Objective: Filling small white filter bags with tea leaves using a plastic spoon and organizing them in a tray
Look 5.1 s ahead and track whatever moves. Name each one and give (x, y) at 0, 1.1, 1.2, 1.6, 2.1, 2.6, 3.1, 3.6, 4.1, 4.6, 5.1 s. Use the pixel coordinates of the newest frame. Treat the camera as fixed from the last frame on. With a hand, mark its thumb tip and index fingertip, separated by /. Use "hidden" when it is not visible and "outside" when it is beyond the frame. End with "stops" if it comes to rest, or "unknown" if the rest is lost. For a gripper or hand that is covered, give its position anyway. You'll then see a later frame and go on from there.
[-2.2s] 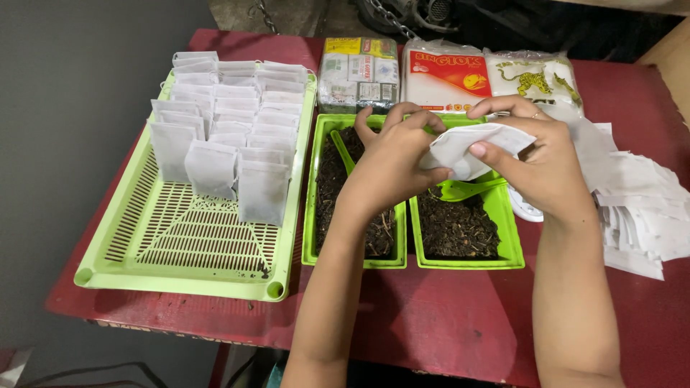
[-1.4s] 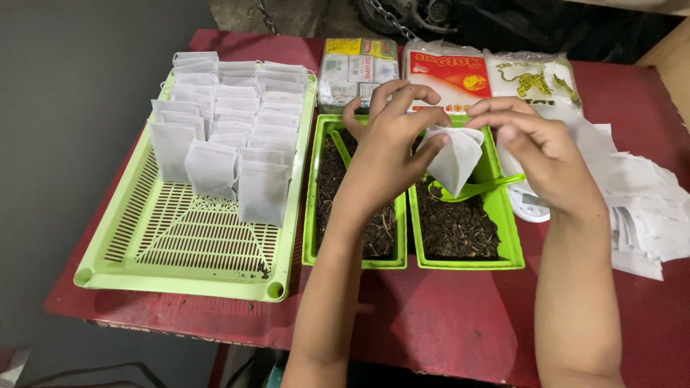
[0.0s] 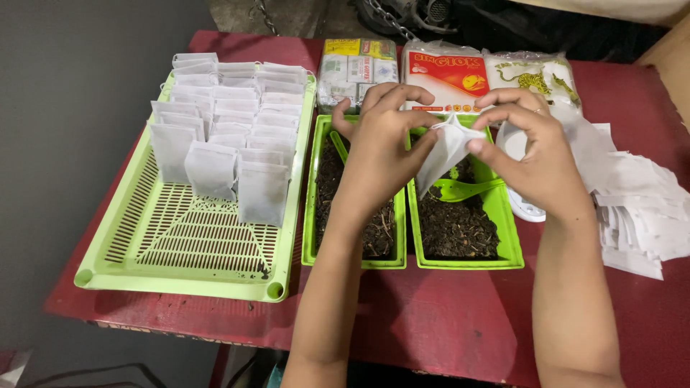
white filter bag: (445, 151) (459, 160) (458, 159) (446, 148) (445, 149) (447, 149) (447, 150) (447, 149) (440, 147) (434, 155) (426, 161)
green plastic spoon: (464, 190) (464, 190) (464, 190) (464, 190) (464, 190) (442, 180) (449, 177) (444, 179) (462, 176) (498, 154) (513, 133)
left hand: (440, 135)/(441, 133) (454, 192)/(448, 155) (450, 193)/(441, 159) (418, 183)/(408, 152) (417, 182)/(408, 150) (419, 180)/(409, 149) (416, 181)/(407, 146) (420, 178)/(408, 150) (413, 177)/(402, 149) (403, 181)/(392, 169) (391, 187)/(383, 176)
right hand: (469, 142)/(474, 129) (487, 149)/(493, 141) (490, 147)/(495, 138) (503, 141)/(497, 123) (508, 182)/(524, 175) (483, 160)/(471, 136) (487, 154)/(477, 137) (486, 166)/(479, 156) (478, 157)/(487, 161) (523, 131)/(527, 129) (577, 107)/(570, 111)

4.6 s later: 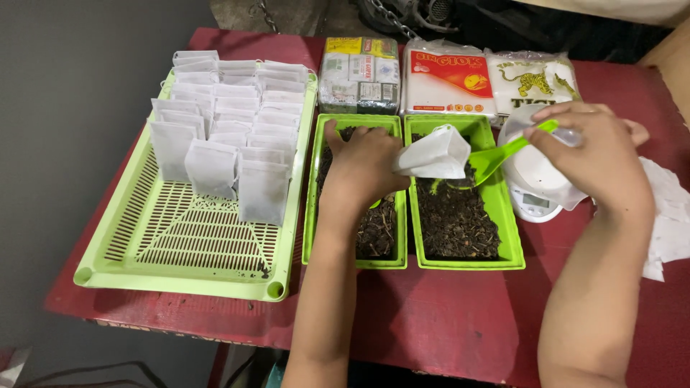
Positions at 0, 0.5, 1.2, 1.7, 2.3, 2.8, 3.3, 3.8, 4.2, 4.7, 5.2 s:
white filter bag: (436, 154) (427, 160) (445, 163) (429, 151) (429, 150) (446, 140) (464, 133) (461, 138) (469, 124) (485, 115) (489, 93)
green plastic spoon: (500, 154) (517, 133) (505, 134) (537, 105) (458, 178) (457, 185) stops
left hand: (404, 181)/(393, 168) (392, 187)/(384, 175) (437, 197)/(419, 183) (418, 186)/(405, 172) (417, 185)/(401, 170) (437, 176)/(421, 155) (445, 163)/(438, 143) (440, 152)/(444, 138) (446, 132)/(447, 128) (460, 173)/(449, 141) (437, 144)/(438, 148)
right hand: (526, 131)/(529, 129) (580, 108)/(574, 111) (549, 137)/(550, 127) (605, 92)/(601, 94) (481, 161)/(503, 178) (462, 175)/(470, 161) (487, 133)/(498, 142) (489, 128)/(496, 130) (487, 147)/(488, 109) (470, 152)/(473, 143) (483, 140)/(488, 131)

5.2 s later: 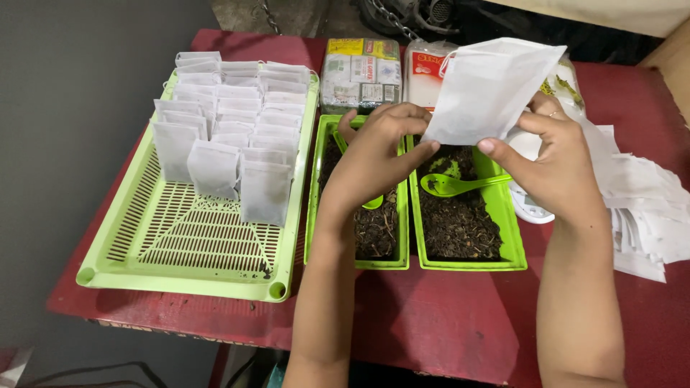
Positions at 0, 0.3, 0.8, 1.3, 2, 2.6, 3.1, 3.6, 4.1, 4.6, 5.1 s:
white filter bag: (491, 94) (491, 95) (486, 104) (488, 128) (477, 133) (468, 125) (467, 124) (458, 122) (506, 109) (596, 104) (580, 123)
left hand: (439, 145)/(440, 149) (445, 147)/(450, 151) (465, 161)/(452, 148) (471, 183)/(459, 156) (462, 149)/(443, 159) (446, 126)/(447, 133) (450, 135)/(436, 153) (430, 122)/(426, 129) (472, 106)/(467, 110) (566, 98)/(563, 106) (558, 112)/(556, 114)
right hand: (484, 141)/(489, 132) (474, 145)/(481, 132) (482, 149)/(476, 136) (482, 139)/(483, 132) (478, 136)/(480, 124) (483, 129)/(479, 143) (482, 130)/(479, 136) (487, 123)/(488, 121) (532, 116)/(538, 113) (618, 116)/(624, 114) (606, 135)/(608, 132)

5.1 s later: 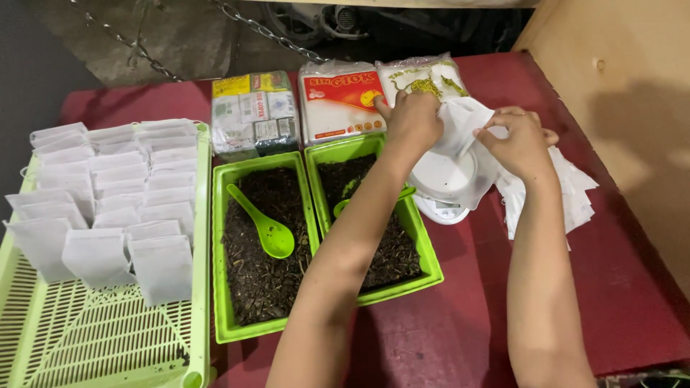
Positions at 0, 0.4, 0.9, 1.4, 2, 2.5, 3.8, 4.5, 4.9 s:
white filter bag: (459, 126) (446, 126) (446, 127) (449, 125) (452, 128) (439, 124) (68, 255) (72, 286) (87, 281)
left hand: (435, 121)/(436, 122) (421, 116)/(417, 107) (413, 97)/(407, 101) (436, 98)/(421, 107) (431, 123)/(429, 120) (412, 119)/(413, 118) (28, 257)/(26, 252) (11, 289)/(14, 277) (77, 238)/(51, 215)
right hand: (481, 135)/(483, 131) (479, 130)/(479, 119) (484, 120)/(483, 116) (475, 118)/(473, 116) (474, 123)/(478, 120) (464, 121)/(472, 120) (105, 247)/(105, 244) (109, 264)/(104, 256) (125, 255)/(117, 238)

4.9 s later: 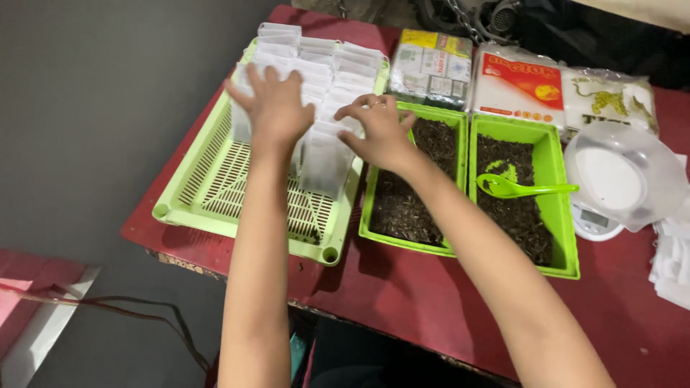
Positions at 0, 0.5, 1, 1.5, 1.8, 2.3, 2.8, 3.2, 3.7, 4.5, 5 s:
white filter bag: hidden hidden hidden hidden outside outside (683, 96) (566, 107) (550, 137) (549, 136) (532, 138)
left hand: (310, 109)/(297, 85) (516, 132)/(526, 123) (678, 191)/(689, 178) outside/(680, 206) outside/(689, 212) outside (647, 74)/(663, 76) (542, 85)/(545, 89) (537, 129)/(537, 115) (536, 132)/(538, 123) (514, 133)/(521, 124)
right hand: (339, 135)/(336, 121) (595, 138)/(593, 124) outside outside outside outside outside (594, 108)/(596, 84) (564, 129)/(576, 127) (538, 140)/(561, 138) (532, 137)/(534, 130)

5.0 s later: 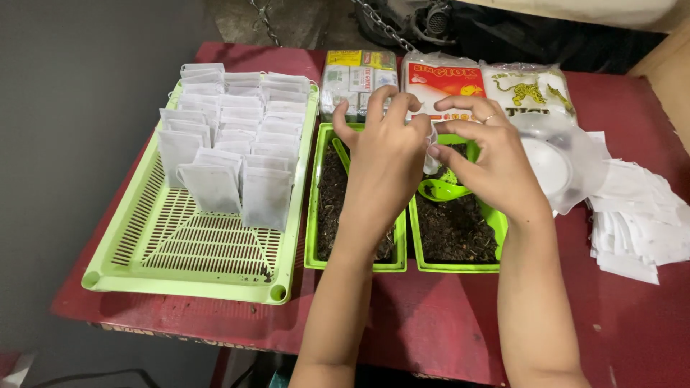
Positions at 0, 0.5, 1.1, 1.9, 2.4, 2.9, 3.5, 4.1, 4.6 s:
white filter bag: (431, 149) (434, 147) (433, 152) (428, 167) (425, 178) (441, 159) (448, 143) (441, 151) (419, 139)
left hand: (414, 147)/(418, 138) (412, 141)/(412, 134) (458, 181)/(441, 128) (449, 150)/(439, 145) (447, 146)/(443, 151) (432, 162)/(420, 170) (426, 187)/(418, 174) (435, 192)/(437, 157) (420, 171)/(397, 152)
right hand: (432, 148)/(432, 140) (456, 130)/(454, 128) (459, 130)/(451, 131) (463, 145)/(460, 141) (460, 152)/(459, 149) (477, 133)/(473, 131) (493, 127)/(484, 126) (477, 135)/(471, 129) (502, 173)/(498, 159)

